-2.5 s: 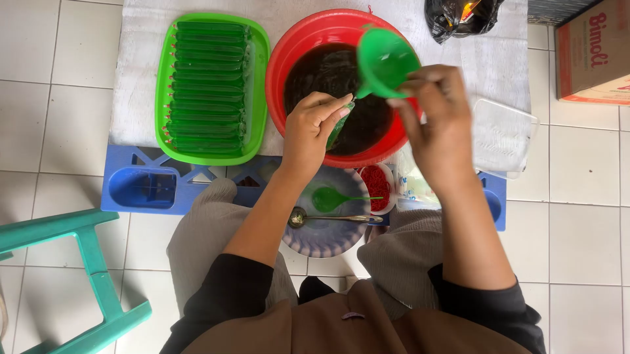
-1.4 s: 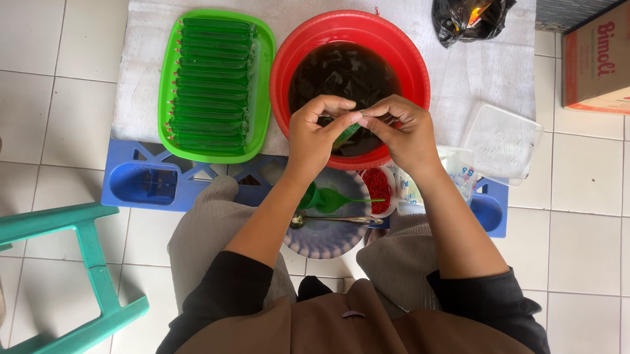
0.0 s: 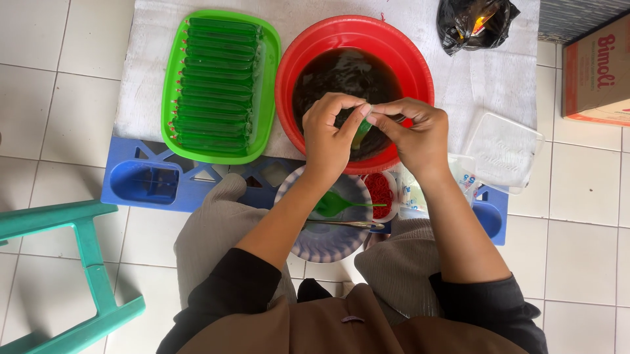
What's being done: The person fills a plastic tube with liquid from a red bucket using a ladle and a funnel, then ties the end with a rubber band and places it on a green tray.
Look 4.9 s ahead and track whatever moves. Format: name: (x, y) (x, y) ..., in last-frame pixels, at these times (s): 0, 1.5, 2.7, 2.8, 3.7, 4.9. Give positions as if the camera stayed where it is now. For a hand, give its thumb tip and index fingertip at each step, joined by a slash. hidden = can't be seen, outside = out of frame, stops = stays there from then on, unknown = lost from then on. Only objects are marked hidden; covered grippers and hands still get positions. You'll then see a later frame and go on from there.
plastic tube of green liquid: (361, 132) (347, 151) (356, 162) (360, 165) (353, 142) (331, 147)
left hand: (368, 104)/(366, 108) (358, 85)/(357, 85) (367, 96)/(373, 106) (374, 104)/(378, 114) (337, 88)/(344, 98) (337, 89)/(347, 92)
right hand: (368, 115)/(371, 107) (354, 123)/(339, 121) (382, 90)/(370, 90) (377, 100)/(365, 102) (340, 148)/(370, 127) (378, 186)/(387, 195)

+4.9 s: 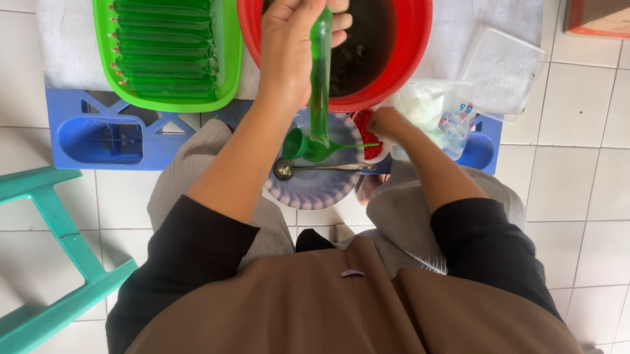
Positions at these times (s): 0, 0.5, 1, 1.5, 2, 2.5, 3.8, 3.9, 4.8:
plastic tube of green liquid: (320, 77) (332, 86) (334, 84) (344, 114) (327, 107) (326, 107) outside (414, 108) outside
red rubber band: hidden hidden hidden (387, 48) (372, 34) (368, 31) outside outside hidden
left hand: outside (344, 10)/(356, 29) (343, 2)/(357, 23) (385, 48)/(387, 58) (364, 33)/(369, 45) (354, 26)/(357, 35) outside/(431, 13) outside outside
right hand: (370, 125)/(379, 134) (361, 124)/(362, 120) (379, 141)/(384, 129) (387, 49)/(392, 43) (376, 38)/(380, 37) (381, 25)/(377, 24) outside outside (349, 25)/(360, 40)

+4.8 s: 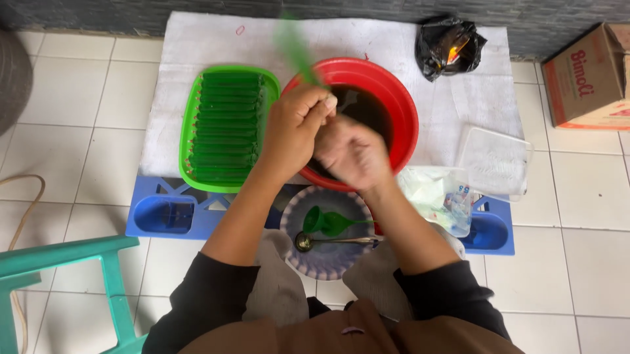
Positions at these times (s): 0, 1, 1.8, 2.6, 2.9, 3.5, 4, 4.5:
plastic tube of green liquid: (298, 57) hidden (323, 140) (322, 160) (326, 158) (330, 146) stops
red rubber band: hidden (353, 102) (328, 128) (328, 152) (334, 153) (336, 143) (328, 144) (330, 134)
left hand: (332, 101)/(336, 112) (344, 103)/(348, 110) (315, 122)/(324, 124) (314, 134)/(321, 139) (322, 132)/(329, 139) (323, 124)/(331, 135) (322, 124)/(330, 134) (320, 127)/(319, 140)
right hand: (338, 132)/(347, 141) (375, 104)/(375, 113) (322, 135)/(318, 122) (322, 163)/(325, 159) (330, 164)/(336, 160) (333, 156)/(349, 154) (327, 156)/(324, 154) (339, 138)/(327, 137)

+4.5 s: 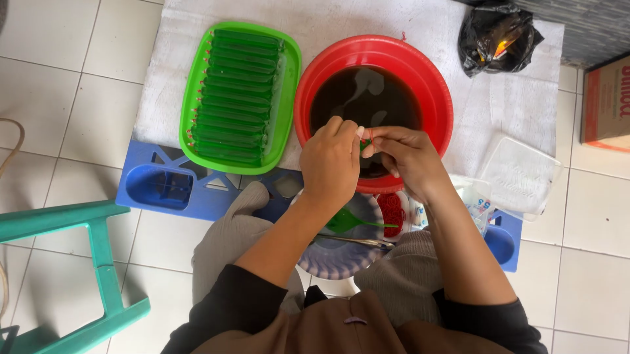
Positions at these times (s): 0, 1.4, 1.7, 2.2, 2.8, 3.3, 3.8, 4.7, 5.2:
plastic tube of green liquid: (364, 147) (393, 149) (389, 147) (385, 148) (391, 151) (388, 147) (382, 160) (374, 125) (282, 141)
red rubber band: (367, 135) hidden hidden hidden hidden hidden hidden (346, 68) (239, 117)
left hand: (358, 127)/(354, 140) (402, 156)/(409, 121) (399, 151)/(399, 124) (396, 152)/(396, 129) (400, 158)/(405, 131) (399, 149)/(394, 126) (392, 142)/(383, 123) (379, 131)/(368, 119) (287, 134)/(283, 144)
right hand: (376, 141)/(362, 136) (391, 142)/(402, 137) (387, 140)/(399, 135) (385, 144)/(396, 137) (388, 149)/(403, 143) (391, 137)/(398, 133) (385, 126)/(389, 122) (372, 158)/(382, 137) (355, 153)/(363, 133)

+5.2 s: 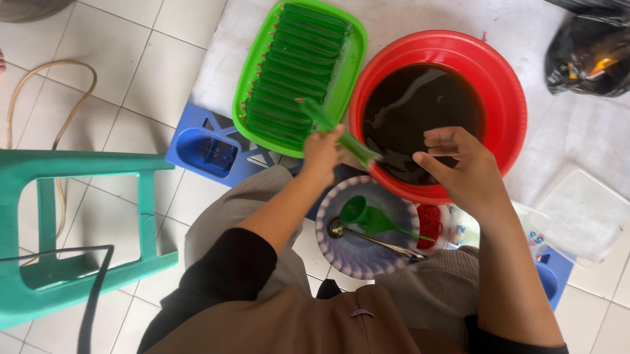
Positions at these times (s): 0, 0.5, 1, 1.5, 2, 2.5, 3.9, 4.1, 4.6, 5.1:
plastic tube of green liquid: (338, 133) (273, 131) stops
red rubber band: (300, 100) (234, 119) (240, 115) stops
empty clear plastic tube: hidden hidden hidden hidden hidden hidden (517, 224) (504, 227) (509, 240) (465, 205)
left hand: (341, 126)/(333, 134) (271, 125)/(267, 139) (282, 129)/(274, 134) (304, 125)/(294, 131) (445, 169)/(439, 159) (449, 201)/(444, 194) (450, 189)/(445, 184) (450, 201)/(445, 194) (480, 244)/(491, 224) (468, 209)/(465, 209)
right hand: (415, 160)/(427, 139) (419, 158)/(424, 142) (418, 153)/(423, 138) (440, 141)/(448, 131) (531, 161)/(533, 157) (499, 224)/(494, 215) (510, 237)/(514, 223) (497, 230)/(499, 224) (513, 245)/(518, 241) (472, 250)/(469, 227)

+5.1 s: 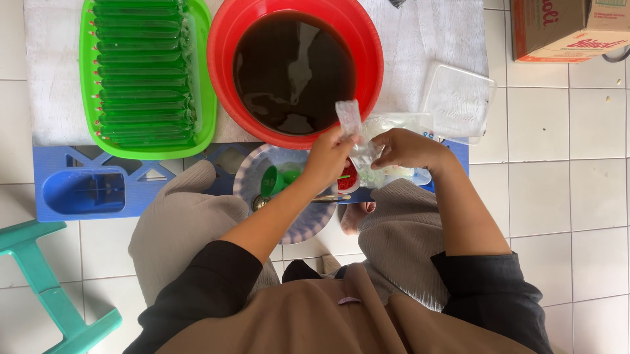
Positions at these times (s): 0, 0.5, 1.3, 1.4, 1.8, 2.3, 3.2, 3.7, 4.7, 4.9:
green plastic funnel: (275, 181) (275, 181) (275, 181) (275, 181) (275, 177) (318, 36) (286, 37) (270, 44) outside outside
empty clear plastic tube: (353, 131) (315, 100) (254, 116) (239, 100) (242, 100) (259, 75) (274, 69) (253, 85) (208, 55) (208, 52)
green plastic ladle: (294, 179) (294, 179) (294, 179) (294, 179) (294, 179) (294, 179) (294, 179) (294, 179) (294, 116) (299, 120)
left hand: (355, 133)/(356, 135) (324, 110)/(322, 107) (239, 92)/(247, 87) (230, 93)/(237, 86) (238, 90)/(238, 88) (261, 79)/(257, 76) (278, 74)/(272, 54) (270, 75)/(263, 64) (235, 39)/(225, 15) (236, 36)/(225, 13)
right hand: (375, 168)/(367, 150) (400, 163)/(403, 142) (289, 163)/(283, 152) (290, 178)/(277, 163) (286, 177)/(286, 177) (345, 63)/(350, 57) (305, 78)/(302, 79) (316, 70)/(320, 65) (332, 132)/(332, 132) (320, 125)/(323, 119)

